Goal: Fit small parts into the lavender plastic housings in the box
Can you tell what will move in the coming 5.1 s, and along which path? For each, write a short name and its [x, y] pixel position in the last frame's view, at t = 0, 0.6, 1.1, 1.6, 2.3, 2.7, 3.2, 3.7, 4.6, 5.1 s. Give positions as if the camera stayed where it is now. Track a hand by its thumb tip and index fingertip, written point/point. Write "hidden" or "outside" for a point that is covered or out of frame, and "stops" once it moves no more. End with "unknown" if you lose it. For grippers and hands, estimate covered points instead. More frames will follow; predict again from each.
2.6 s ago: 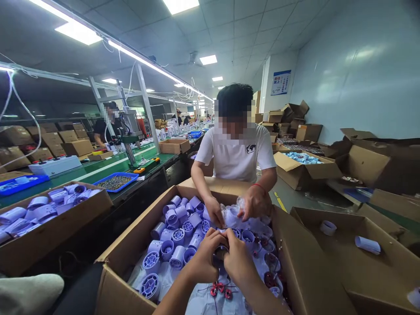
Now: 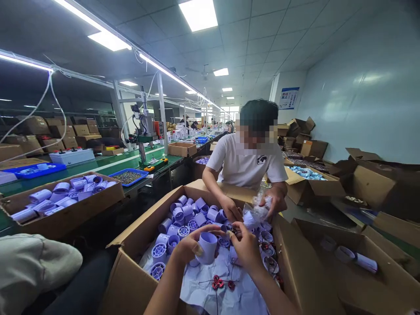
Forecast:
lavender plastic housing: [206, 248] [211, 254] [212, 252] [210, 232] [216, 233] [216, 235] [218, 238] [220, 243] [223, 239] [225, 239]
small red wired part: [232, 230] [232, 234] [235, 235] [250, 231] [232, 241] [230, 243] [232, 239] [231, 250] [226, 246] [224, 246]
left hand: [200, 250]/[218, 229] [203, 259]/[223, 245] [202, 258]/[220, 245] [208, 248]/[214, 221] [217, 242]/[221, 223] [220, 244]/[223, 226] [223, 258]/[220, 229] [220, 262]/[223, 235] [216, 247]/[223, 231] [215, 236]/[225, 228]
right hand: [230, 232]/[229, 227] [230, 232]/[230, 229] [239, 234]/[237, 231] [250, 232]/[246, 225] [231, 244]/[225, 239] [228, 245]/[221, 241] [232, 245]/[225, 235] [232, 252]/[225, 250] [229, 246]/[222, 239] [228, 243]/[218, 241]

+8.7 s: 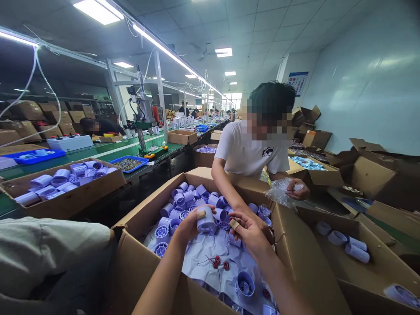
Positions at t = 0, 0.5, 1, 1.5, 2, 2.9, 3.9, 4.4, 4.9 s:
lavender plastic housing: [205, 220] [203, 242] [201, 241] [210, 217] [212, 215] [218, 221] [220, 224] [225, 225] [229, 226]
small red wired part: [235, 221] [236, 223] [242, 226] [257, 213] [236, 226] [223, 229] [220, 225] [223, 226] hidden
left hand: [206, 212]/[214, 210] [202, 239]/[217, 245] [199, 238]/[212, 243] [219, 227]/[215, 206] [216, 222]/[214, 206] [219, 225]/[219, 214] [222, 223]/[220, 218] [225, 229]/[226, 220] [219, 230]/[225, 221]
right hand: [228, 221]/[228, 216] [234, 224]/[235, 219] [237, 233]/[239, 222] [253, 214]/[253, 210] [231, 226]/[229, 223] [218, 232]/[216, 225] [223, 224]/[217, 224] [224, 227]/[223, 218] [220, 227]/[217, 215]

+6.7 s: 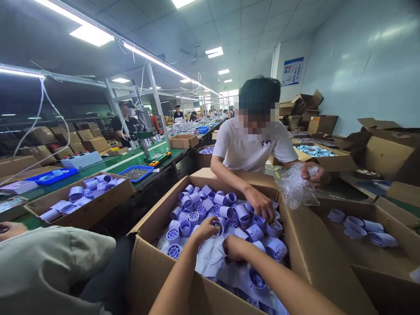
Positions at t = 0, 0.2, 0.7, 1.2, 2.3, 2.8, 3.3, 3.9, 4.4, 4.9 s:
lavender plastic housing: [217, 227] [216, 224] [215, 225] [215, 226] [225, 219] [217, 215] [221, 219] [224, 223] [226, 225] [226, 226]
small red wired part: hidden [225, 259] [229, 221] [234, 229] [243, 218] [241, 227] [236, 227] [233, 224] [227, 225] [227, 227]
left hand: [217, 230]/[219, 224] [217, 221]/[219, 217] [215, 220]/[219, 218] [214, 221]/[222, 208] [230, 226]/[230, 209] [226, 222]/[217, 206] [225, 224]/[222, 211] [229, 226]/[227, 216] [230, 228]/[227, 220] [228, 229]/[226, 221]

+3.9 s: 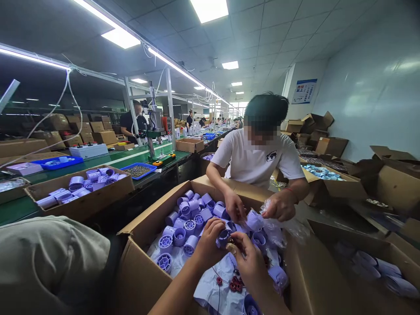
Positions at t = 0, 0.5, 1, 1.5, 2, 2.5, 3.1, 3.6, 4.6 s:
lavender plastic housing: [223, 238] [225, 241] [225, 242] [228, 243] [231, 250] [228, 250] [343, 250] hidden hidden
lavender plastic housing: hidden hidden hidden hidden hidden hidden hidden [179, 236] [208, 238]
small red wired part: hidden hidden hidden hidden hidden hidden hidden [222, 280] [232, 236]
left hand: [228, 242]/[228, 231] [228, 245]/[226, 235] [226, 245]/[226, 236] [232, 251]/[230, 232] [234, 260]/[238, 248] [236, 266]/[238, 242] [185, 243]/[189, 229] [190, 232]/[190, 233] [216, 222]/[222, 222]
right hand: [228, 243]/[227, 238] [225, 243]/[224, 240] [228, 244]/[225, 240] [229, 241]/[230, 232] [229, 249]/[227, 234] [227, 247]/[228, 235] [336, 228]/[341, 228] [226, 286]/[227, 283] [226, 228]/[228, 236]

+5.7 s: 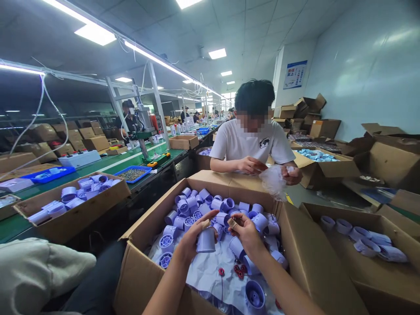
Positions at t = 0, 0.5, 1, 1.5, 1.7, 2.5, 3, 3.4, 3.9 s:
lavender plastic housing: [205, 239] [211, 242] [219, 238] [219, 225] [217, 229] [217, 228] [214, 226] [209, 225] [214, 229]
small red wired part: [234, 223] [243, 218] [234, 222] [236, 219] [236, 221] [232, 224] [230, 226] stops
left hand: [210, 220]/[217, 211] [214, 218]/[219, 222] [222, 225]/[216, 217] [228, 238]/[215, 214] [223, 239]/[222, 219] [223, 244]/[218, 221] [217, 236]/[215, 219] [210, 235]/[212, 218] [211, 237]/[217, 220]
right hand: [229, 220]/[232, 219] [234, 214]/[239, 213] [229, 218]/[231, 218] [235, 214]/[236, 214] [232, 218]/[233, 217] [234, 221]/[233, 218] [228, 226]/[229, 223] [225, 234]/[228, 228] [225, 231]/[225, 228]

